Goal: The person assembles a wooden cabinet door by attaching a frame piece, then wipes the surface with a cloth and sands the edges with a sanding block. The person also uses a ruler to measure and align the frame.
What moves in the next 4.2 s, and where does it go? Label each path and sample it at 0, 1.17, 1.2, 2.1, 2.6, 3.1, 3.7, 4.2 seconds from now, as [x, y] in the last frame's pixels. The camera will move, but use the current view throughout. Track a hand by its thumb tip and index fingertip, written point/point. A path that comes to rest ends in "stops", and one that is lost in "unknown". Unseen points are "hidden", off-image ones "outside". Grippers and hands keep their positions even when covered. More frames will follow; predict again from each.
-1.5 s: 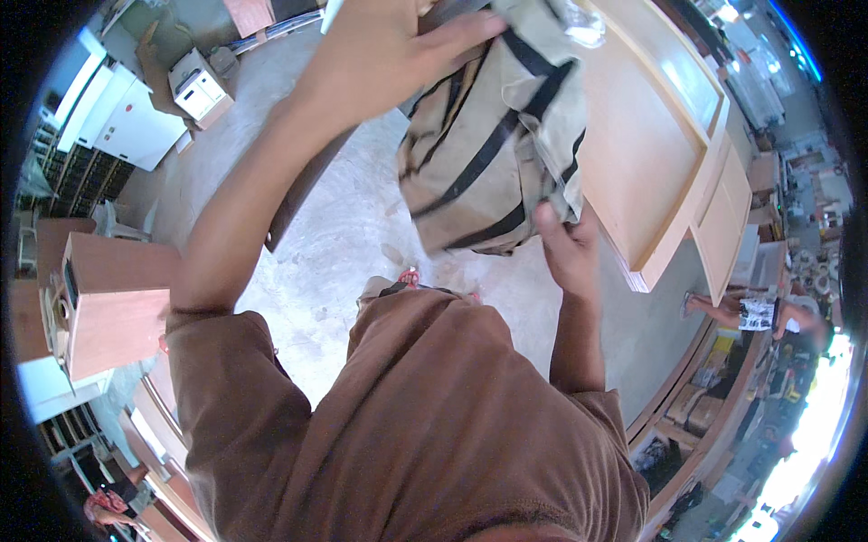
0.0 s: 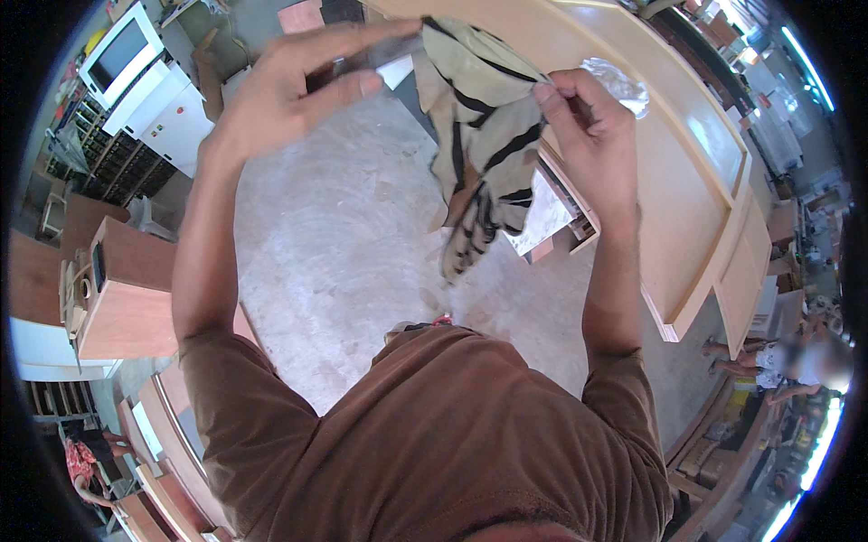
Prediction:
beige cloth with black stripes: [481, 135] [569, 219] [578, 226] [585, 269] [592, 265] [587, 268] [599, 240] [584, 241]
steel ruler: [364, 58] [460, 284] [465, 286] [529, 248] [542, 263] [552, 261] [582, 292] [569, 290]
left hand: [368, 84]/[403, 35] [547, 211]/[569, 169] [550, 211]/[570, 173] [544, 258]/[567, 196] [555, 275]/[581, 212] [569, 271]/[589, 235] [590, 268]/[584, 235] [581, 269]/[582, 231]
right hand: [541, 93]/[544, 92] [582, 250]/[617, 209] [585, 258]/[625, 209] [615, 244]/[630, 229] [614, 262]/[628, 246] [596, 273]/[617, 249] [563, 295]/[588, 259] [533, 316]/[550, 294]

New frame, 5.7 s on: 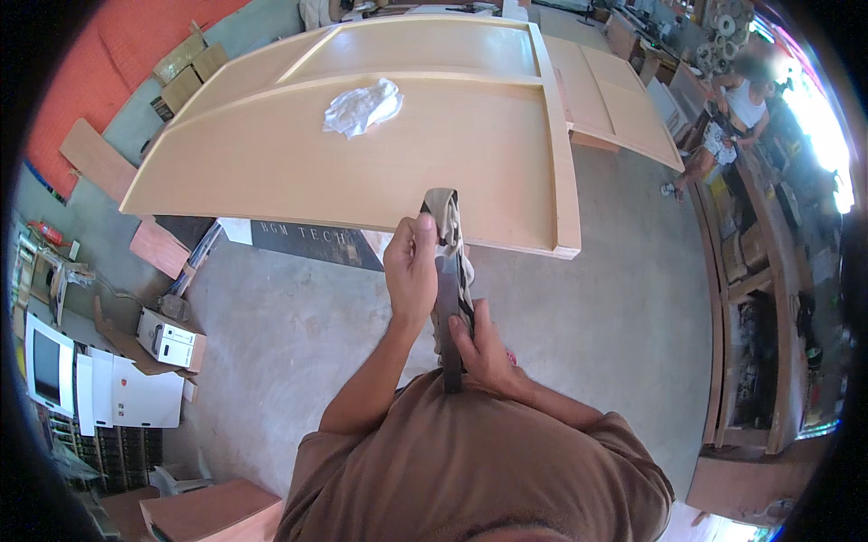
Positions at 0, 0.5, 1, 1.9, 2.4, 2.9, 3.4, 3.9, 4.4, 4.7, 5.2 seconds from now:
beige cloth with black stripes: [450, 244] [477, 255] [496, 246] [526, 224] [525, 204] [480, 281] [473, 256] [460, 236] [457, 217] [458, 219] [451, 221]
steel ruler: [448, 295] [465, 316] hidden hidden hidden hidden hidden hidden hidden hidden hidden
left hand: [429, 218]/[430, 242] [473, 236]/[478, 232] [518, 276]/[491, 228] [531, 262]/[532, 229] [525, 241]/[538, 211] [528, 193]/[537, 176] [529, 187]/[543, 179] [534, 166]/[539, 163] [527, 194]/[541, 199] [529, 183]/[550, 187] [515, 176]/[540, 167]
right hand: [451, 321]/[460, 316] [466, 331]/[477, 327] [492, 359]/[490, 330] [589, 217]/[563, 215] [585, 217]/[564, 211] [590, 212]/[564, 208] [586, 229]/[571, 220] [588, 230]/[578, 223] [580, 232]/[578, 212] [589, 222]/[569, 217] [582, 229]/[571, 226]

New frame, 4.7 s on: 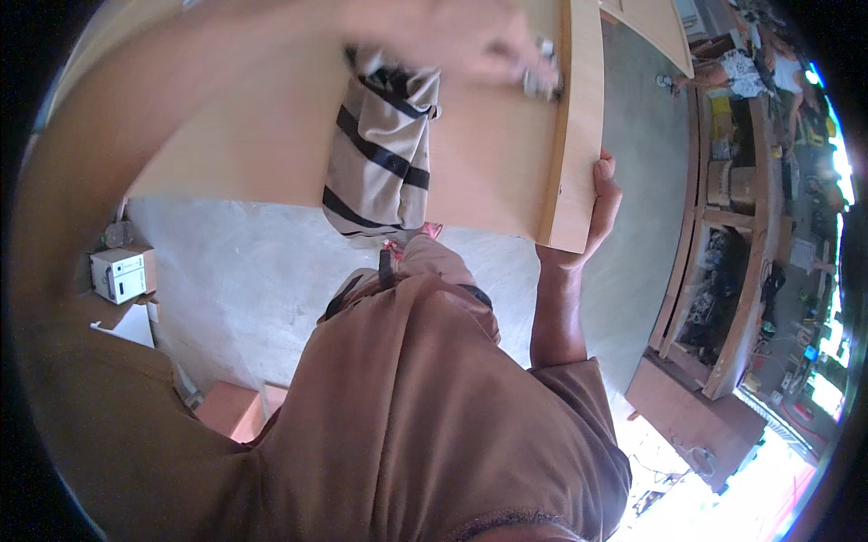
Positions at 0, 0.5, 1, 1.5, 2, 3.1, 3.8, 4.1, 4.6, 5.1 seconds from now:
beige cloth with black stripes: [382, 142] [369, 148] [391, 88] [399, 104] [419, 67] [384, 47] [400, 39] [401, 47] [396, 41] [393, 41]
left hand: [524, 92]/[559, 103] [498, 67]/[547, 59] outside [514, 33]/[548, 47] outside outside outside outside outside outside
right hand: [605, 169]/[574, 144] [592, 179]/[572, 156] [605, 189]/[584, 165] [598, 195]/[582, 166] [609, 183]/[586, 162] [615, 183]/[592, 176] [612, 183]/[588, 173] stops

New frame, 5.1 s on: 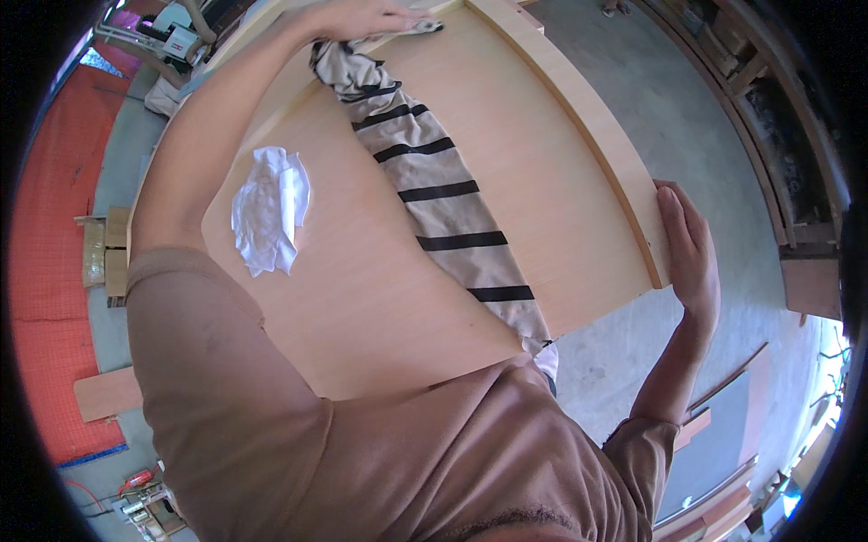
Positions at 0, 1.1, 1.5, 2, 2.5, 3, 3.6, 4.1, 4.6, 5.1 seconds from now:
beige cloth with black stripes: [431, 187] [308, 168] [344, 127] [315, 161] [335, 134] [322, 187] [297, 211] [295, 200] stops
steel ruler: hidden hidden hidden hidden hidden hidden [273, 257] [207, 212] [251, 153] [275, 125]
left hand: [424, 25]/[437, 22] [283, 129]/[297, 109] [397, 41]/[406, 30] [283, 125]/[295, 105] [380, 58]/[393, 43] [331, 224]/[378, 176] [291, 259]/[266, 238] [196, 272]/[187, 237] [244, 175]/[251, 145] [271, 138]/[284, 111]
right hand: [666, 189]/[644, 187] [688, 188]/[670, 186] [687, 184]/[670, 181] [693, 188]/[675, 185] [682, 181]/[666, 179] [649, 162]/[658, 137] [350, 218]/[327, 189] [373, 189]/[354, 140] [282, 209]/[284, 152] [270, 179]/[304, 101]

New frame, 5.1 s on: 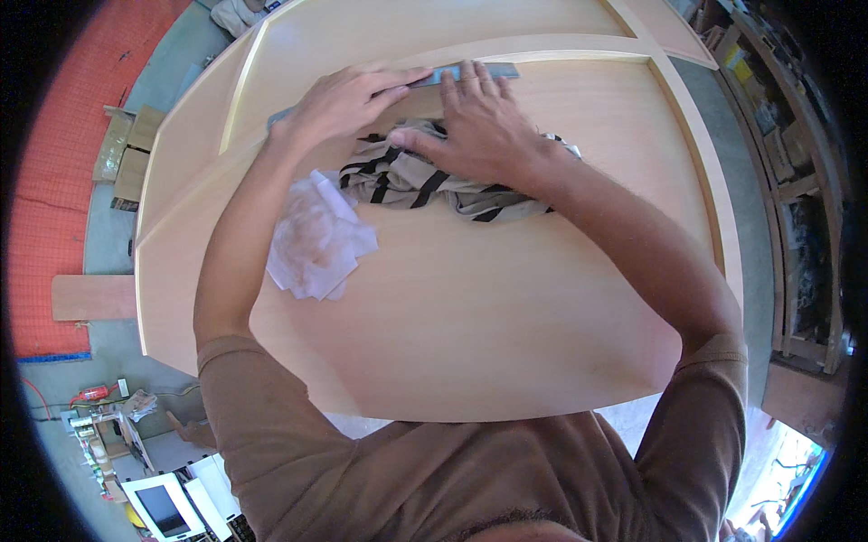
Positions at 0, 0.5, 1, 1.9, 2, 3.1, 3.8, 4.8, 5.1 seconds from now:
steel ruler: [414, 80] [426, 76] [431, 70] [431, 70] [426, 72] [417, 73] [425, 78] [434, 70] [432, 71]
left hand: [399, 92]/[424, 69] [409, 88]/[430, 66] [417, 80]/[439, 62] [413, 76]/[423, 65] [408, 75]/[417, 63] stops
right hand: [397, 138]/[455, 70] [408, 129]/[463, 69] [418, 115]/[471, 66] [413, 131]/[448, 62] [413, 130]/[448, 62] unknown

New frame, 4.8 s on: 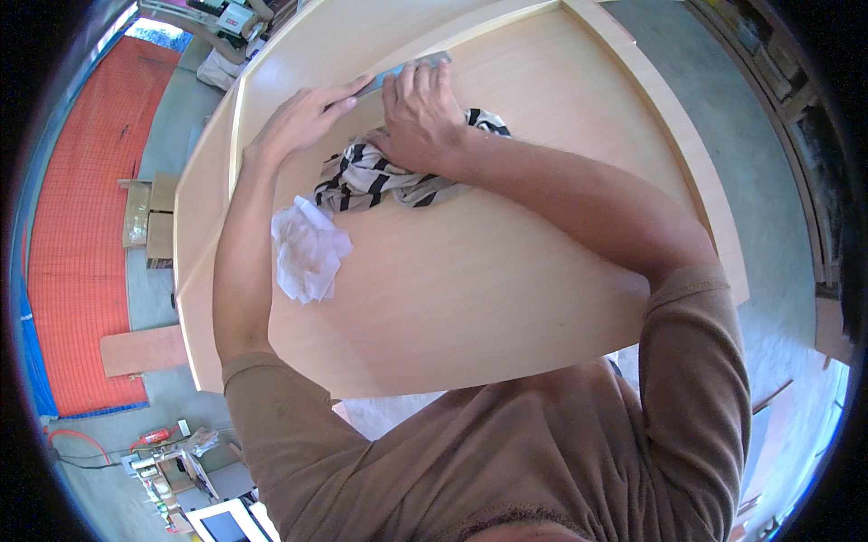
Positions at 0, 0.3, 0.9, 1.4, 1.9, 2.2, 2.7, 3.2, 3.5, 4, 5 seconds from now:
beige cloth with black stripes: [387, 176] [387, 176] [387, 176] [424, 149] [374, 128] [392, 104] [414, 101] [334, 170] [339, 167] [434, 80] [424, 82]
steel ruler: [372, 85] [370, 87] [342, 104] [349, 173] [376, 94] [386, 84] [427, 59] [262, 169] [250, 175] [421, 30] [446, 7]
left hand: [350, 102]/[368, 77] [353, 102]/[370, 77] [330, 120]/[344, 94] [345, 204]/[366, 168] [354, 112]/[370, 89] [370, 97]/[386, 75] [414, 65]/[430, 50] [262, 178]/[265, 173] [229, 185]/[231, 181] [378, 43]/[352, 48] [415, 14]/[385, 11]
right hand: [369, 134]/[399, 73] [370, 131]/[402, 71] [359, 157]/[366, 100] [384, 256]/[387, 168] [370, 146]/[404, 79] [369, 131]/[417, 72] [400, 110]/[449, 71] [270, 179]/[270, 146] [272, 167]/[270, 154] [419, 41]/[435, 33] [446, 18]/[466, 16]

